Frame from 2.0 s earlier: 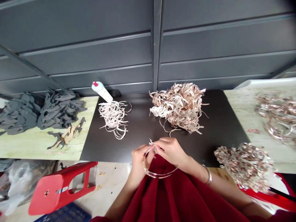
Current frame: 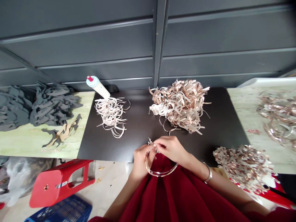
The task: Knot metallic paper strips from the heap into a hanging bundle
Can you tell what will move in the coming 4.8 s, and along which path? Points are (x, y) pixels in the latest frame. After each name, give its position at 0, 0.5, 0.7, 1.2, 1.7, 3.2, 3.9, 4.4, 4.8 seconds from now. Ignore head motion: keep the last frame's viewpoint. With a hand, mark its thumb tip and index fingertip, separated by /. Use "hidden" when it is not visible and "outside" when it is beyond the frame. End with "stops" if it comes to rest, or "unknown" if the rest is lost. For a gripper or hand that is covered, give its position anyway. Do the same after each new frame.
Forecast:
metallic paper strip: (148, 167) (151, 170) (152, 172) (141, 176) (158, 144) (157, 145) (154, 147) (152, 148) (153, 150)
left hand: (155, 148)/(157, 157) (155, 151)/(159, 157) (155, 154)/(157, 164) (153, 157)/(152, 168) (160, 155)/(156, 163) (154, 156)/(154, 167) (161, 159)/(161, 147) (158, 158)/(156, 144) (155, 158)/(152, 154)
right hand: (158, 144)/(156, 149) (158, 148)/(159, 154) (157, 152)/(160, 158) (157, 157)/(156, 155) (158, 160)/(159, 159) (158, 153)/(161, 160) (160, 153)/(158, 156) (158, 156)/(158, 154) (163, 149)/(157, 149)

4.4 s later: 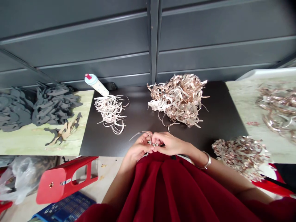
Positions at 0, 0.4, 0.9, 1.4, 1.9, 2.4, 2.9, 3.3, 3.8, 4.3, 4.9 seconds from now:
left hand: (156, 149)/(153, 137) (153, 149)/(150, 146) (155, 142)/(152, 141) (150, 144)/(150, 145) (151, 146)/(153, 146) (149, 145)/(153, 149) (151, 145)/(155, 146) (150, 141)/(154, 143) (147, 139)/(152, 142) (149, 140)/(151, 140) (149, 140)/(152, 142)
right hand: (156, 147)/(155, 146) (161, 141)/(154, 140) (158, 143)/(155, 141) (168, 128)/(170, 130) (148, 144)/(150, 145) (153, 140)/(152, 142) (157, 139)/(152, 136) (160, 142)/(150, 138) (162, 141)/(153, 137) (153, 140)/(155, 138) (154, 139)/(154, 144)

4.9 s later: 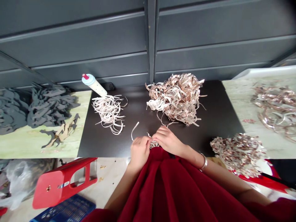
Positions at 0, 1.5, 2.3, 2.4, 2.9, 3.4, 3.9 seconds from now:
metallic paper strip: (150, 138) (117, 124) (112, 129) stops
metallic paper strip: (170, 124) (170, 124) (158, 131) (155, 130) (143, 142) (145, 159) (144, 160)
left hand: (149, 140)/(151, 142) (121, 131)/(122, 128) (141, 140)/(143, 140) (147, 139)/(149, 142) (149, 137)/(149, 142) (152, 142)/(156, 147) (152, 143)/(156, 148)
right hand: (154, 138)/(154, 143) (154, 140)/(153, 137) (162, 136)/(164, 140) (159, 137)/(160, 141) (154, 139)/(152, 140) (154, 142)/(156, 147) (156, 140)/(156, 147)

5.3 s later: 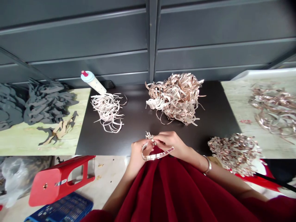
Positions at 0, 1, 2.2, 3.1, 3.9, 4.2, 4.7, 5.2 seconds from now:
metallic paper strip: (144, 155) (147, 158) (143, 162) (148, 133) (152, 130) (152, 135) (149, 137) (150, 142)
left hand: (152, 142)/(155, 148) (153, 143)/(155, 150) (152, 144)/(155, 149) (155, 144)/(151, 152) (151, 147)/(153, 153) (148, 145)/(150, 154) (154, 152)/(155, 138) (152, 152)/(151, 141)
right hand: (156, 140)/(157, 146) (153, 142)/(158, 147) (155, 141)/(154, 144) (150, 143)/(152, 145) (151, 146)/(155, 148) (155, 143)/(159, 148) (152, 147)/(154, 148) (159, 141)/(151, 141)

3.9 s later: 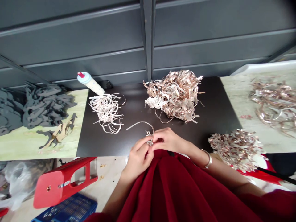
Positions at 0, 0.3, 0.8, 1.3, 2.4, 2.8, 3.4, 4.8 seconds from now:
metallic paper strip: (151, 130) (151, 135) (148, 137) (150, 142) (147, 142) (147, 138) (147, 135) (148, 139)
left hand: (150, 147)/(152, 153) (147, 145)/(150, 155) (154, 152)/(154, 138) (152, 152)/(151, 140) (148, 149)/(147, 136) (149, 143)/(150, 138) (148, 140)/(149, 146) (152, 142)/(153, 133)
right hand: (150, 146)/(155, 148) (154, 143)/(158, 148) (151, 147)/(153, 148) (158, 141)/(150, 141) (161, 142)/(153, 138) (165, 136)/(162, 133) (167, 120)/(166, 120) (154, 140)/(149, 139)

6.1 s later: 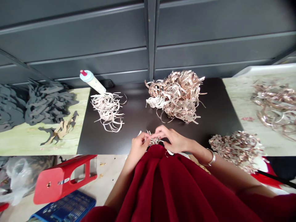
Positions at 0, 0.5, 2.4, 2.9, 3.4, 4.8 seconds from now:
white bottle with blue lid and pink cap: (92, 82) (92, 82) (88, 85) (90, 85) (91, 78) (148, 143)
metallic paper strip: (151, 136) (158, 138) hidden hidden hidden hidden
left hand: (150, 138)/(151, 140) (148, 142)/(152, 146) (93, 90)/(85, 89) (90, 82)/(77, 79) (94, 75)/(73, 68) (154, 145)/(142, 122)
right hand: (166, 143)/(157, 136) (167, 134)/(168, 128) unknown

